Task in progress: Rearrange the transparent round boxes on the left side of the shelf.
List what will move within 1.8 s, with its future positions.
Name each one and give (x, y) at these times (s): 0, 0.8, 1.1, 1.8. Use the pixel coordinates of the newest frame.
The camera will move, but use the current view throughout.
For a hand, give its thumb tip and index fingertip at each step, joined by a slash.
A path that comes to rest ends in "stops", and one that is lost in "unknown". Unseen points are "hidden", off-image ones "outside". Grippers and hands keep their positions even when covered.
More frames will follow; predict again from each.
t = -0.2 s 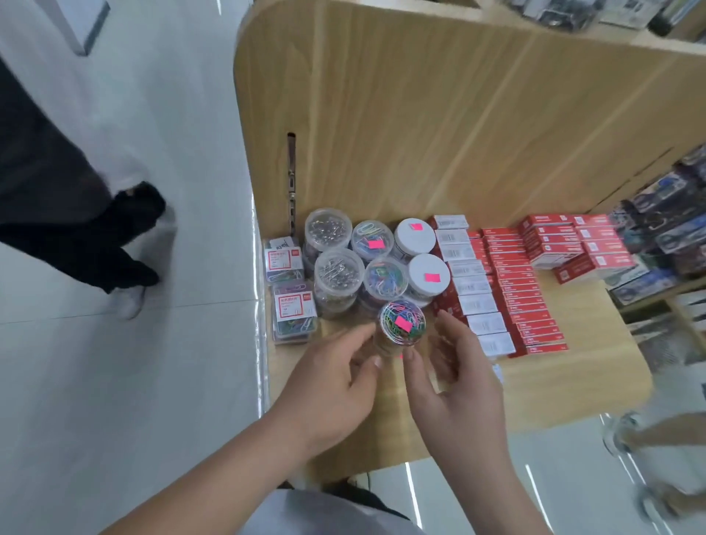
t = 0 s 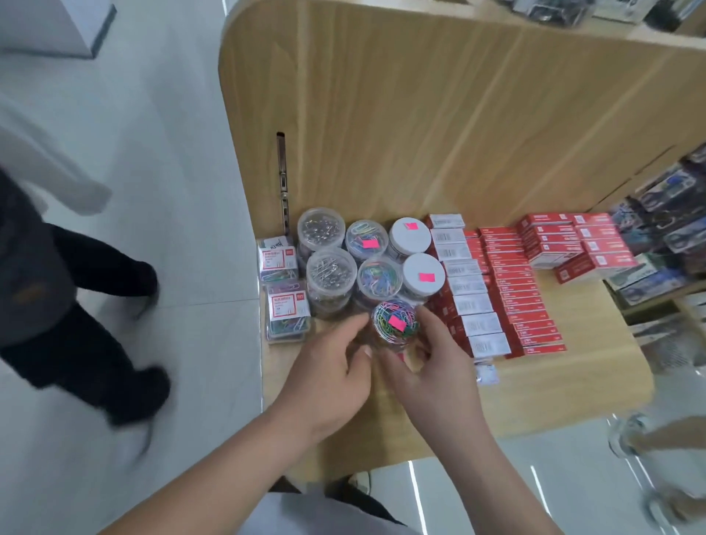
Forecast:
left hand: (367, 345)/(377, 306) (391, 368)/(403, 345) (364, 359)/(369, 336) (359, 354)/(376, 331)
right hand: (380, 350)/(397, 308) (378, 342)/(413, 291) (377, 347)/(399, 299) (369, 352)/(390, 297)

